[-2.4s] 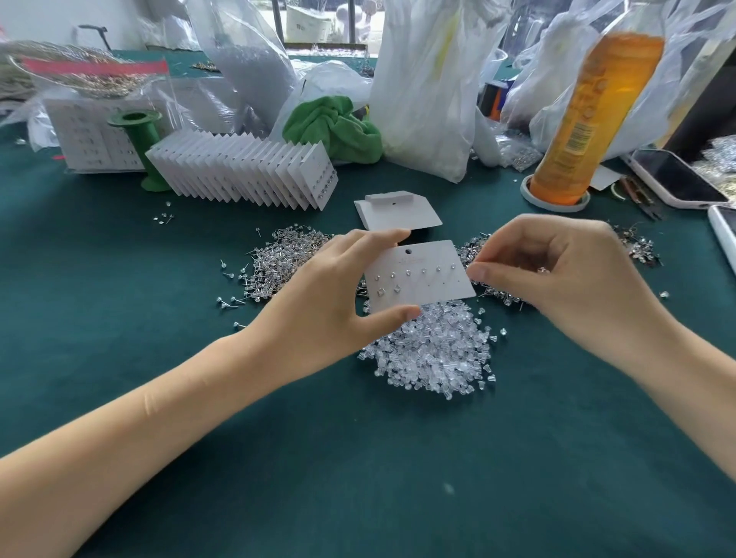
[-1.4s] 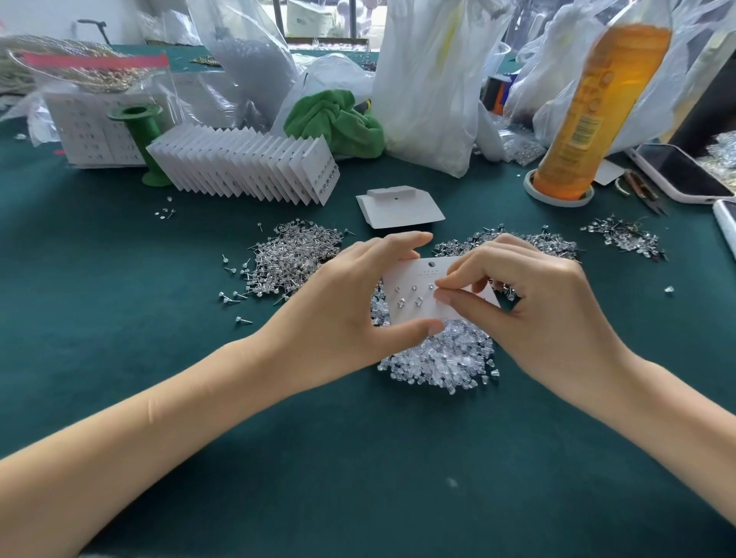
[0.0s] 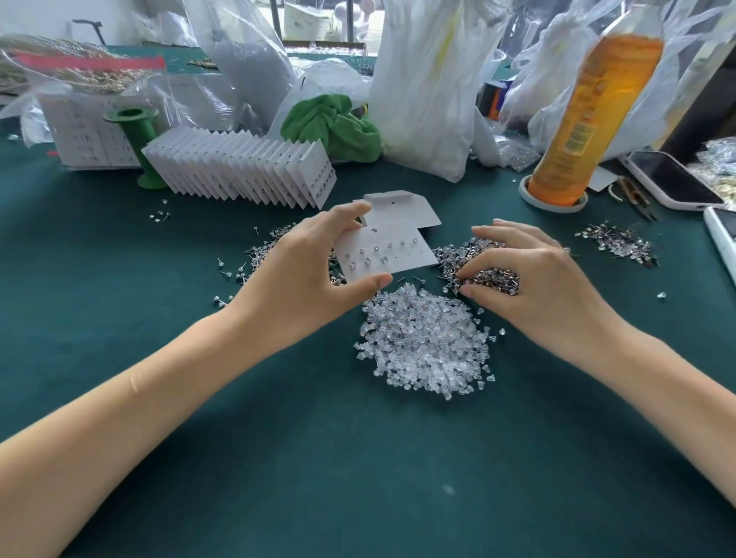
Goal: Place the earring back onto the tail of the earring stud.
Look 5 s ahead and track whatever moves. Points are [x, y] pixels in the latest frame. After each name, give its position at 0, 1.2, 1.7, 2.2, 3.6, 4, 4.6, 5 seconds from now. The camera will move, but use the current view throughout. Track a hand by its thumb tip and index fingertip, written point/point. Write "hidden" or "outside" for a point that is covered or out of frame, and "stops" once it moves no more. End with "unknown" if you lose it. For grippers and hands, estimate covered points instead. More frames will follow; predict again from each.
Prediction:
white earring display card: [384, 252] [400, 267] [410, 272] [417, 285] [418, 258] [432, 272] [437, 272] [472, 248]
silver rhinestone earring stud: [383, 261] [397, 277] [406, 282] [421, 295] [418, 273] [429, 287] hidden hidden
silver rhinestone earring stud: hidden [474, 267] [472, 246] [440, 287] [433, 266] hidden hidden hidden
left hand: [391, 281]/[371, 204] [404, 298]/[389, 217] [413, 304]/[400, 223] [426, 320]/[417, 232] [426, 299]/[407, 201] [431, 316]/[419, 215] [442, 319]/[428, 215] [360, 278]/[366, 275]
right hand: [460, 293]/[457, 282] [478, 274]/[470, 267] [473, 254]/[470, 242] [448, 291]/[445, 283] [450, 265]/[439, 259] [440, 273]/[428, 274] [440, 287]/[437, 266] [464, 266]/[479, 238]

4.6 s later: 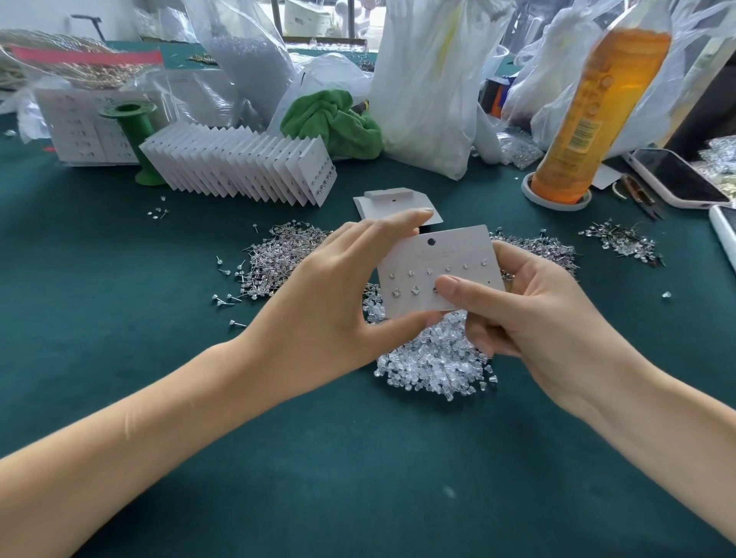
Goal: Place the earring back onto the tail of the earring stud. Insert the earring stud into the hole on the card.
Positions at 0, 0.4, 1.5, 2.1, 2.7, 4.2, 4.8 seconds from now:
white earring display card: [439, 272] [475, 247] [456, 267] [413, 352] [404, 370] [407, 370] [406, 377]
clear plastic earring back: hidden hidden [371, 293] [422, 295] [418, 330] [417, 332] [417, 340]
left hand: [444, 319]/[430, 213] [360, 277]/[366, 274] [360, 299]/[368, 295] [417, 312]/[421, 296] [413, 333]/[427, 325] [409, 335]/[419, 311] [413, 344]/[419, 324]
right hand: [442, 287]/[439, 265] [467, 265]/[482, 237] [450, 282]/[461, 253] [435, 329]/[423, 333] [427, 337]/[411, 345] [426, 337]/[411, 341] [423, 340]/[409, 347]

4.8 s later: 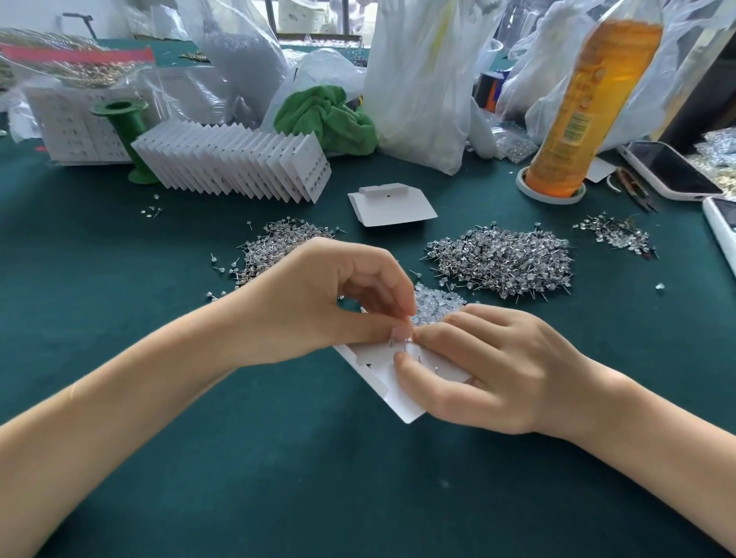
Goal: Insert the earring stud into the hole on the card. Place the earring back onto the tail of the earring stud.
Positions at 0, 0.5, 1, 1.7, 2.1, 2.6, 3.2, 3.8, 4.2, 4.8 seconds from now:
white earring display card: [400, 370] [405, 366] [400, 368] [408, 300] [472, 241] [470, 243] [402, 340] [405, 354] stops
clear plastic earring back: hidden hidden hidden hidden [361, 298] [361, 267] [413, 271] [424, 320] [425, 322] [425, 328]
left hand: [406, 338]/[412, 318] [410, 336]/[418, 313] [404, 335]/[418, 313] [386, 244]/[398, 225] [358, 299]/[364, 293] [359, 270]/[362, 264] [407, 272]/[415, 267] [421, 319]/[432, 317] [424, 323]/[434, 317] [421, 324]/[432, 322]
right hand: [416, 334]/[402, 341] [416, 332]/[404, 335] [413, 331]/[401, 338] [435, 294]/[431, 291] [463, 258]/[484, 231] [463, 262]/[481, 229] [429, 311]/[410, 322] [430, 314]/[401, 324] [430, 316]/[409, 323] [434, 317]/[405, 333]

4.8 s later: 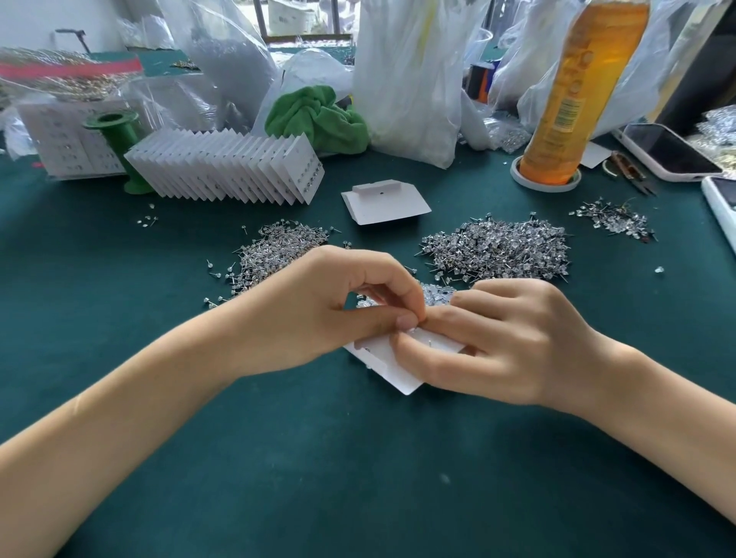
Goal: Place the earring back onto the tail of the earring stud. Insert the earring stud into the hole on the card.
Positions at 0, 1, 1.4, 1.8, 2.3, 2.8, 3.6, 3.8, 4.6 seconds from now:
white earring display card: [403, 352] [397, 344] [398, 345] [398, 340] [428, 241] [374, 215] [353, 236] [360, 244] [388, 265]
silver rhinestone earring stud: hidden hidden hidden hidden hidden [381, 226] [363, 244] [369, 254] [395, 277]
silver rhinestone earring stud: hidden hidden hidden hidden hidden hidden hidden [457, 279] [424, 259]
clear plastic earring back: [419, 323] [412, 308] [413, 309] [416, 307] hidden hidden hidden hidden hidden
left hand: [415, 320]/[425, 317] [413, 309]/[417, 306] [408, 313]/[415, 308] [409, 311]/[419, 306] [406, 205]/[413, 169] [396, 259]/[366, 168] [369, 266]/[345, 193] [376, 277]/[354, 204] [405, 303]/[392, 206]
right hand: [429, 312]/[400, 329] [429, 299]/[396, 318] [423, 304]/[393, 319] [419, 302]/[395, 318] [429, 262]/[422, 240] [446, 207]/[448, 194] [441, 246]/[438, 246] [450, 289]/[448, 283] [427, 267]/[419, 260]

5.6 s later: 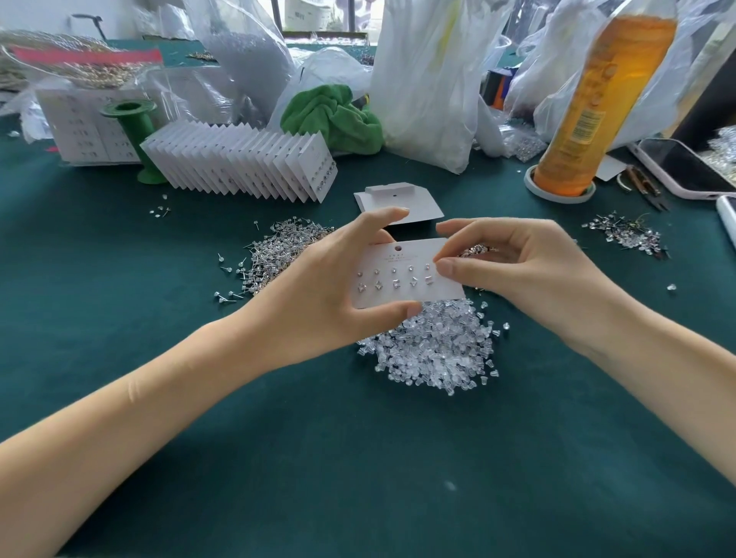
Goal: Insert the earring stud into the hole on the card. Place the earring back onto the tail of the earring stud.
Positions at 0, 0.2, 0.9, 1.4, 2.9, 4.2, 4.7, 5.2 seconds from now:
white earring display card: [407, 274] [405, 273] [402, 282] [401, 281] [413, 285] [415, 279] [459, 229] [448, 240]
silver rhinestone earring stud: [413, 282] [411, 281] [410, 290] [409, 288] [420, 294] [424, 294] [464, 251] [455, 259]
silver rhinestone earring stud: [429, 280] [426, 280] [424, 289] [422, 288] [437, 294] hidden hidden hidden
silver rhinestone earring stud: hidden hidden hidden [482, 275] [454, 284] hidden hidden hidden
left hand: [425, 310]/[411, 210] [423, 307]/[408, 205] [424, 314]/[412, 217] [421, 315]/[410, 218] [428, 322]/[422, 221] [427, 326]/[426, 208] [367, 310]/[373, 304] [375, 317]/[380, 308]
right hand: [432, 269]/[434, 263] [484, 220]/[482, 219] [480, 298]/[478, 293] [484, 283]/[483, 287] [450, 291]/[449, 281] [441, 293]/[441, 280] [487, 253]/[493, 237] [481, 261]/[474, 244]

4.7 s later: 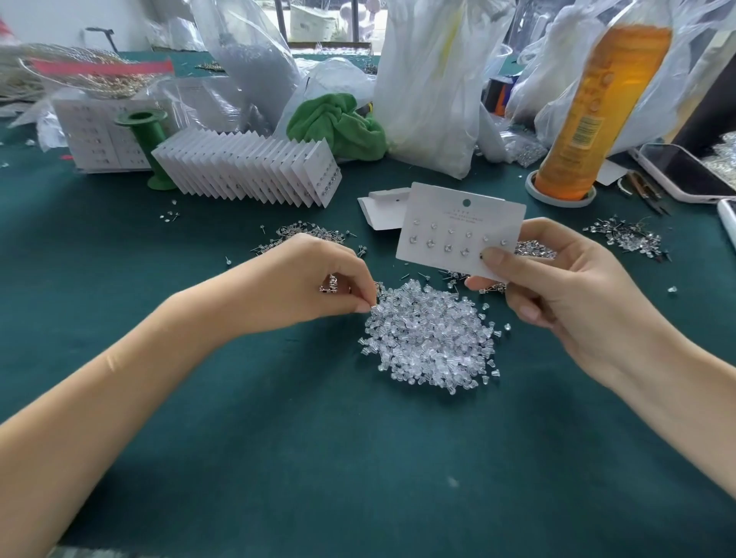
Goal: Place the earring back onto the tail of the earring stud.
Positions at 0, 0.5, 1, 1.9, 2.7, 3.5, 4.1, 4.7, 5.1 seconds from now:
white earring display card: [460, 231] [450, 242] [442, 254] [398, 344] [401, 348] stops
silver rhinestone earring stud: [465, 252] [456, 260] [447, 273] hidden hidden hidden hidden hidden hidden
clear plastic earring back: hidden [381, 312] [380, 280] [433, 306] [428, 312] [428, 316] [433, 317] stops
left hand: [370, 311]/[376, 305] [378, 317]/[384, 309] [375, 280]/[380, 276] [426, 317]/[432, 301] [423, 321]/[433, 306] [423, 316]/[440, 307] [432, 317]/[442, 307] [428, 319]/[439, 310] [418, 321]/[442, 307]
right hand: [487, 254]/[493, 239] [481, 261]/[475, 246] [473, 270]/[470, 252] [440, 319]/[428, 319] [441, 323]/[429, 325] [438, 319]/[430, 329] stops

